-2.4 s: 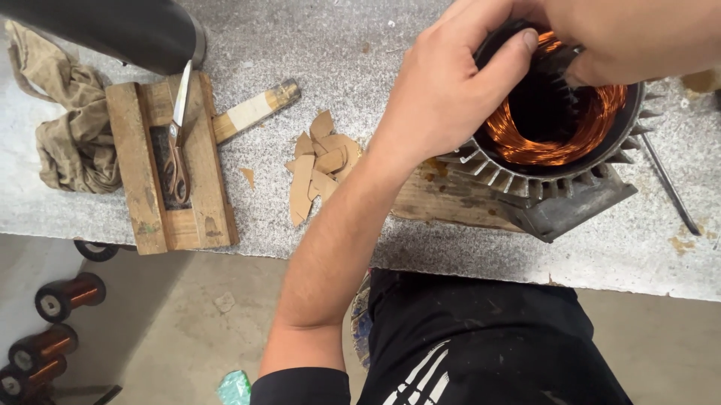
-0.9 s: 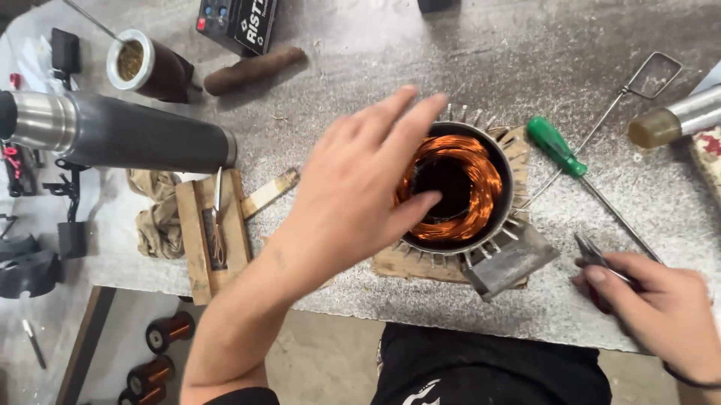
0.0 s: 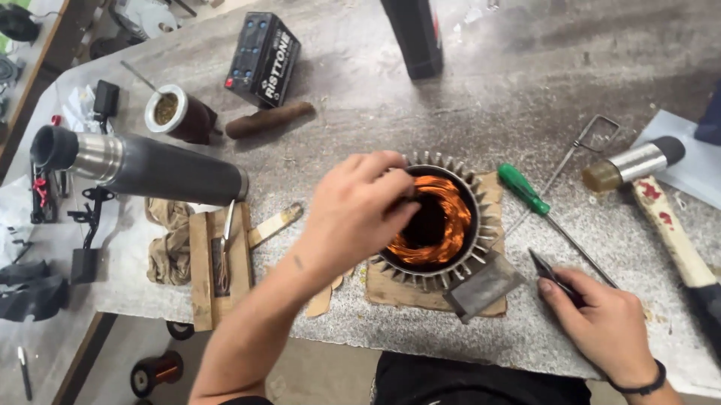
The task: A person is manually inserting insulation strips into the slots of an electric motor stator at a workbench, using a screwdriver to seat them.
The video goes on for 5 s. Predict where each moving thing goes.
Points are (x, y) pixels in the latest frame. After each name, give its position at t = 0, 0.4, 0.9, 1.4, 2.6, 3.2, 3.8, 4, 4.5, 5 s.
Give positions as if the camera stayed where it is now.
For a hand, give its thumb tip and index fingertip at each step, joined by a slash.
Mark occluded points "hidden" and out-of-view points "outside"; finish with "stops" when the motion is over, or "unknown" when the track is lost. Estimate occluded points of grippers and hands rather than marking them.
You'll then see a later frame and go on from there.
finned motor stator with copper windings: (428, 223) (425, 219) (428, 222) (426, 225) (416, 224) stops
curved brown insulation strip: hidden hidden hidden hidden hidden (268, 233) (326, 256) (410, 240) (455, 182) (448, 181)
left hand: (412, 199)/(404, 192) (398, 187)/(415, 168) (400, 191)/(411, 136) (409, 195)/(403, 142) (313, 246)/(310, 227) (263, 236)/(253, 230) (319, 259)/(306, 254) (383, 244)/(395, 237) (395, 199)/(410, 146) (387, 196)/(388, 137)
right hand: (547, 288)/(553, 275) (513, 240)/(523, 220) (429, 190)/(423, 154) (436, 220)/(449, 151) (451, 229)/(430, 178) (476, 239)/(453, 197) (433, 258)/(419, 213) (429, 246)/(423, 228) (475, 193)/(458, 182) (467, 197)/(451, 178)

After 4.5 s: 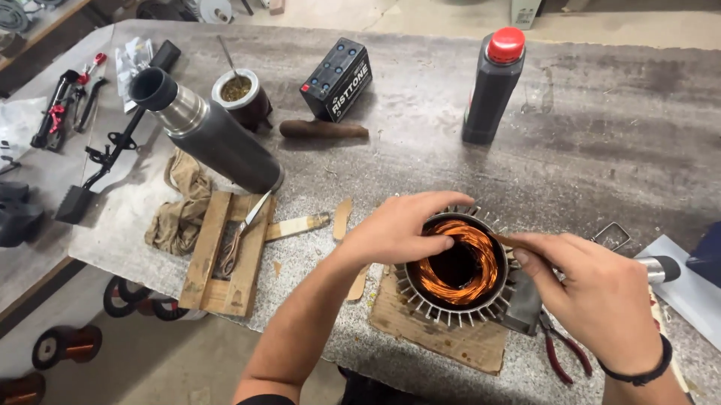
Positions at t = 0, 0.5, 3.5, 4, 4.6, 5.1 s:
finned motor stator with copper windings: (456, 264) (456, 264) (386, 250) (386, 250) (428, 259) (435, 256)
green-handled screwdriver: (524, 262) (524, 262) hidden hidden (636, 210) (615, 200)
curved brown insulation strip: (507, 240) (499, 237) (268, 181) (317, 228) (461, 215) (462, 212)
left hand: (450, 238)/(473, 198) (443, 233)/(459, 184) (241, 189)/(245, 182) (299, 225)/(307, 224) (447, 205)/(449, 216) (445, 201)/(449, 210)

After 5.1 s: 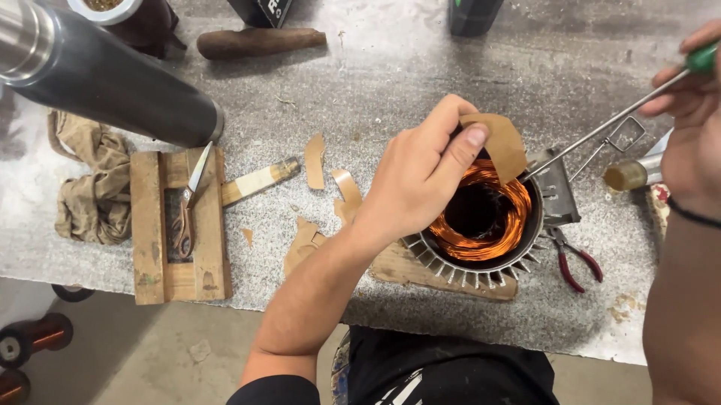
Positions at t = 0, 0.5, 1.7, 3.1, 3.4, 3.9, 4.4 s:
green-handled screwdriver: (659, 90) (601, 115) (583, 141) (591, 126) (595, 122) (600, 117) (604, 116)
curved brown insulation strip: (502, 142) (481, 131) (510, 168) (519, 178) (512, 173) (506, 181) (505, 183)
left hand: (479, 130)/(478, 140) (452, 117)/(454, 133) (466, 184)/(461, 181) (509, 184)/(494, 186) (496, 175)/(503, 176) (499, 178)/(486, 185) (474, 183)/(479, 190)
right hand: outside/(690, 45) (589, 99)/(613, 62) (564, 175)/(590, 113) (564, 160)/(596, 104) (564, 157)/(593, 103) (571, 154)/(600, 100) (574, 150)/(601, 102)

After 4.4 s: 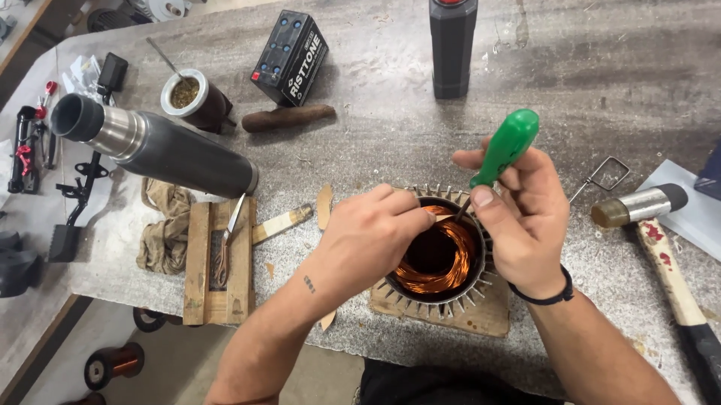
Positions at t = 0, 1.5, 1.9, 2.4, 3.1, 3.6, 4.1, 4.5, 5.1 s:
green-handled screwdriver: (496, 163) (495, 160) (496, 157) (502, 155) (509, 149) (503, 164) (510, 162) stops
curved brown insulation strip: (443, 218) (419, 224) (425, 222) (427, 221) (429, 222) (426, 223) (435, 218) stops
left hand: (417, 219)/(422, 225) (402, 240)/(414, 222) (403, 243)/(416, 231) (408, 234)/(403, 241) (411, 240)/(418, 236) (418, 231)/(409, 241) (423, 222)/(420, 224) (417, 224)/(412, 232) (425, 225)/(427, 216)
right hand: (478, 190)/(490, 153) (478, 189)/(490, 151) (480, 188)/(488, 150) (483, 185)/(494, 144) (483, 178)/(502, 141) (475, 187)/(500, 156) (482, 186)/(505, 162) (482, 186)/(506, 162) (482, 191)/(508, 167)

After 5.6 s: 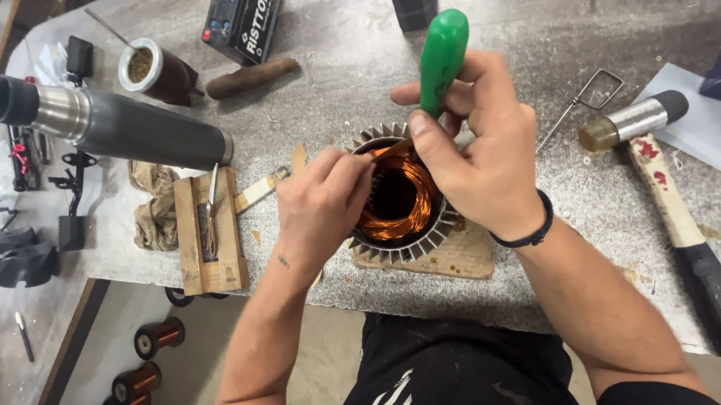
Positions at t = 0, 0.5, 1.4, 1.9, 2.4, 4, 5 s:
green-handled screwdriver: (437, 77) (442, 81) (456, 86) (462, 87) (482, 106) (568, 23) (445, 98)
curved brown insulation strip: (391, 151) (404, 153) (409, 160) (410, 160) (409, 160) hidden hidden
left hand: (370, 158)/(364, 168) (372, 155)/(392, 145) (379, 160)/(417, 139) (391, 153)/(413, 152) (396, 160)/(412, 153) (370, 163)/(371, 161) (367, 157)/(375, 157)
right hand: (414, 112)/(435, 74) (418, 116)/(438, 82) (425, 112)/(446, 78) (426, 118)/(458, 80) (457, 121)/(441, 115) (527, 70)/(543, 47) (422, 141)/(439, 135)

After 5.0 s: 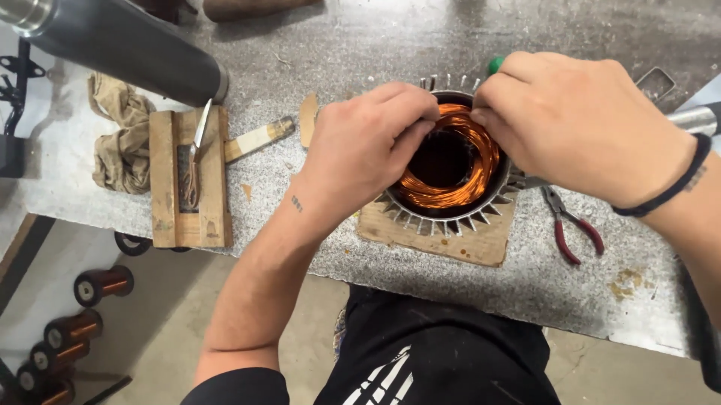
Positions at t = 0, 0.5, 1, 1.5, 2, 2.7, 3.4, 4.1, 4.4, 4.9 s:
finned motor stator with copper windings: (444, 160) (443, 158) (440, 158) (442, 163) (444, 168) (442, 163) (448, 164) (433, 173) (436, 171) (438, 168)
left hand: (423, 117)/(430, 119) (440, 109)/(427, 117) (443, 112)/(445, 111) (450, 124)/(435, 122) (453, 116)/(445, 103) (446, 108)/(450, 93) (436, 108)/(441, 95) (433, 106)/(442, 69) (423, 111)/(455, 73) (404, 141)/(435, 71)
right hand: (482, 110)/(500, 106) (480, 115)/(513, 119) (472, 109)/(506, 115) (463, 122)/(501, 128) (471, 121)/(495, 130) (463, 117)/(490, 124) (465, 112)/(480, 88) (466, 157)/(473, 135) (455, 142)/(452, 122) (450, 127)/(442, 119)

